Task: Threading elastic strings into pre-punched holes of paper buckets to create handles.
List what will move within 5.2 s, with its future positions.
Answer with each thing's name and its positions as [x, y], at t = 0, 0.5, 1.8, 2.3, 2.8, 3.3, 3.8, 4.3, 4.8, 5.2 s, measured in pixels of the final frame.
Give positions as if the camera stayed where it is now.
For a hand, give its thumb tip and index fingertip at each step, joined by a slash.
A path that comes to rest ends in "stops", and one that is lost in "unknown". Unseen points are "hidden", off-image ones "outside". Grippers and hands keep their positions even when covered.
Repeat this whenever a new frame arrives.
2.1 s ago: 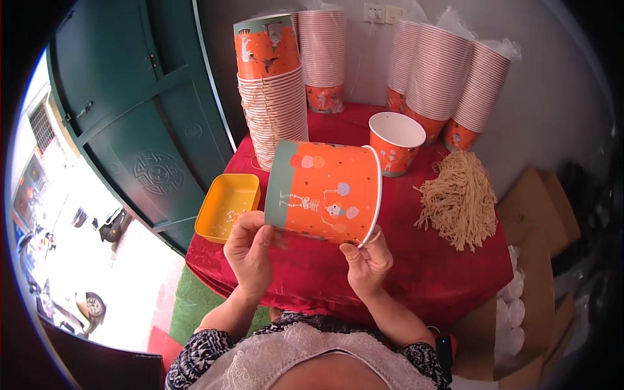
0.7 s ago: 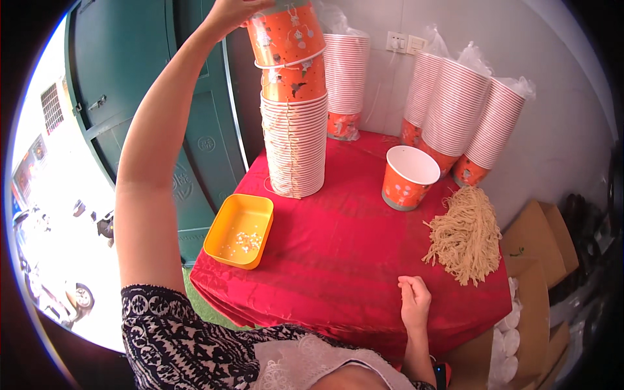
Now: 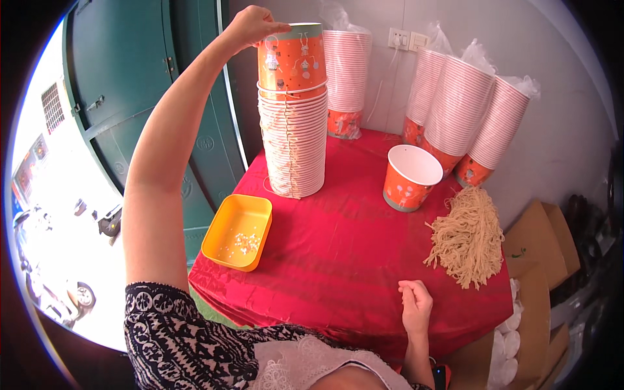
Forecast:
orange paper bucket with skeleton print: [411, 177] [411, 177] [411, 177] [413, 176] [381, 219] [367, 237] stops
beige elastic string: hidden hidden hidden hidden hidden hidden hidden [429, 258] [422, 296] [407, 302]
left hand: [288, 28]/[269, 31] [285, 31]/[268, 33] [321, 82]/[319, 62] [405, 183]/[405, 176] [366, 228]/[365, 227] [347, 284]/[359, 266] [340, 291]/[347, 281] [340, 298]/[346, 289] [346, 300]/[352, 290] [358, 306]/[360, 293]

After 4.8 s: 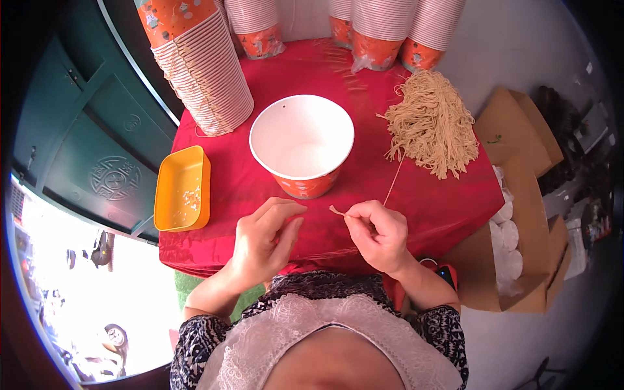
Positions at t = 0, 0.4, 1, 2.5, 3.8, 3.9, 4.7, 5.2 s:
orange paper bucket with skeleton print: [302, 145] [302, 145] [302, 145] [304, 141] [310, 146] [311, 146] [316, 144] [317, 143]
beige elastic string: [387, 198] [371, 209] [374, 196] [379, 187] [382, 181] [383, 181] [356, 173] [360, 169]
left hand: [299, 224]/[300, 212] [316, 227]/[313, 212] [268, 190]/[263, 194] [310, 164]/[322, 159] [325, 166]/[325, 169] [325, 168]/[327, 170] [348, 171]/[348, 173] [347, 173]/[349, 173]
right hand: [347, 217]/[350, 218] [330, 230]/[332, 230] [336, 210]/[343, 218] [329, 188]/[335, 191] [343, 187]/[344, 189] [344, 186]/[345, 189] [357, 167]/[357, 169] [369, 169]/[370, 154]

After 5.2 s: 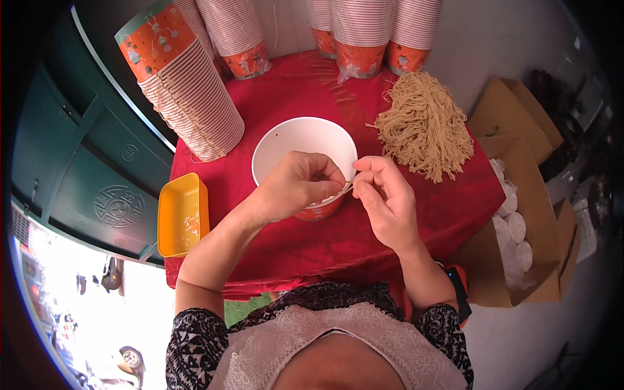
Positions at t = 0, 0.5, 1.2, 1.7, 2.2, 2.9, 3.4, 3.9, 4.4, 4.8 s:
beige elastic string: [350, 184] [349, 180] [353, 164] [351, 172] [352, 166] [351, 159] [355, 158] [354, 174] [351, 171] [347, 186]
left hand: [337, 189]/[339, 189] [340, 186]/[340, 186] [341, 182]/[342, 180] [341, 179]/[340, 178] [341, 180]/[342, 173] [339, 177]/[337, 170] [340, 179]/[337, 176] [332, 168]/[331, 171] [332, 168]/[329, 168] [330, 188]/[330, 184]
right hand: [359, 183]/[358, 168] [365, 184]/[360, 186] [356, 176]/[357, 171] [348, 187]/[350, 185] [358, 171]/[357, 165] [356, 169]/[351, 156] [351, 177]/[353, 173] [359, 197]/[362, 197] [359, 190]/[363, 188] [353, 176]/[357, 176]

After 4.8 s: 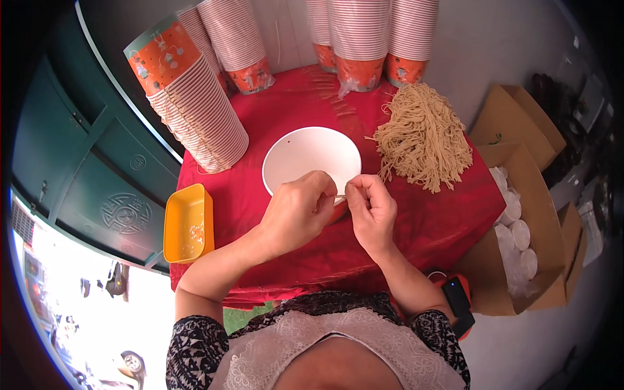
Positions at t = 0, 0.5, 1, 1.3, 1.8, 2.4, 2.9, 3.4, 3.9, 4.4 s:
orange paper bucket with skeleton print: [312, 168] [311, 169] [310, 168] [308, 169] [309, 169] [309, 171] [320, 182] [305, 186] [280, 188] [281, 190]
beige elastic string: [341, 197] [337, 191] [336, 195] [338, 193] [339, 191] [353, 204] [378, 189] [390, 173] [343, 174] [344, 172]
left hand: [326, 199]/[325, 195] [326, 197]/[325, 192] [328, 193]/[327, 187] [328, 189]/[328, 183] [331, 196]/[327, 192] [320, 197]/[319, 195] [287, 181]/[293, 177] [265, 216]/[267, 211] [318, 205]/[322, 185] [345, 259]/[341, 233]
right hand: [347, 188]/[351, 187] [343, 191]/[345, 190] [340, 198]/[342, 194] [346, 193]/[339, 199] [343, 193]/[339, 195] [373, 208]/[368, 203] [394, 185]/[388, 182] [423, 177]/[413, 171] [394, 189]/[382, 190] [395, 183]/[378, 188]

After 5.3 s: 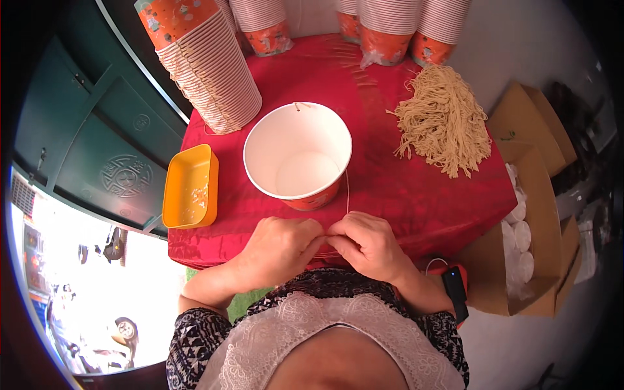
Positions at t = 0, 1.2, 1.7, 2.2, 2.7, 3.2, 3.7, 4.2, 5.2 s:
beige elastic string: [348, 193] [357, 192] [355, 190] [338, 199] [338, 200] [354, 167] [341, 146] [353, 161] [318, 143]
left hand: [320, 241]/[312, 239] [298, 200]/[290, 190] [299, 200]/[292, 191] [319, 202]/[336, 179] [325, 196]/[321, 193] [330, 196]/[324, 198] [331, 189]/[329, 196] [340, 185]/[339, 187] [339, 184]/[335, 177]
right hand: [332, 238]/[333, 232] [353, 215]/[358, 215] [350, 211]/[355, 211] [344, 202]/[346, 201] [343, 208]/[348, 204] [361, 153]/[362, 148] [346, 163]/[346, 156] [355, 151]/[357, 144] [353, 184]/[350, 172]

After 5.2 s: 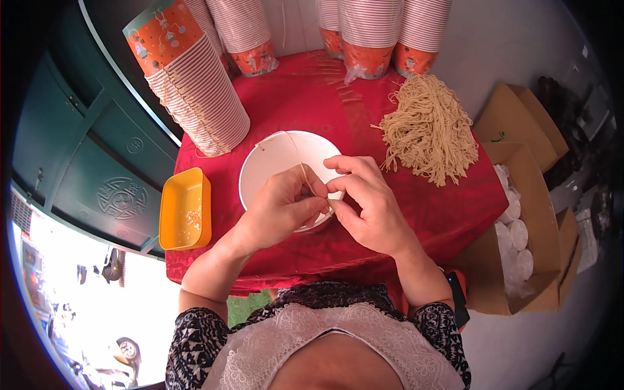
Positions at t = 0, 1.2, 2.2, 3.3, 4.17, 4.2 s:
beige elastic string: [301, 164] [307, 165] [315, 179] [322, 203] [315, 179] [315, 180]
left hand: [323, 202]/[319, 196] [326, 201]/[325, 198] [318, 204]/[316, 198] [315, 199]/[313, 198] [299, 210]/[298, 206] [298, 214]/[298, 210]
right hand: [337, 201]/[333, 190] [334, 211]/[339, 209] [333, 195]/[328, 185] [338, 225]/[338, 223] [321, 212]/[325, 210] [321, 213]/[325, 210]

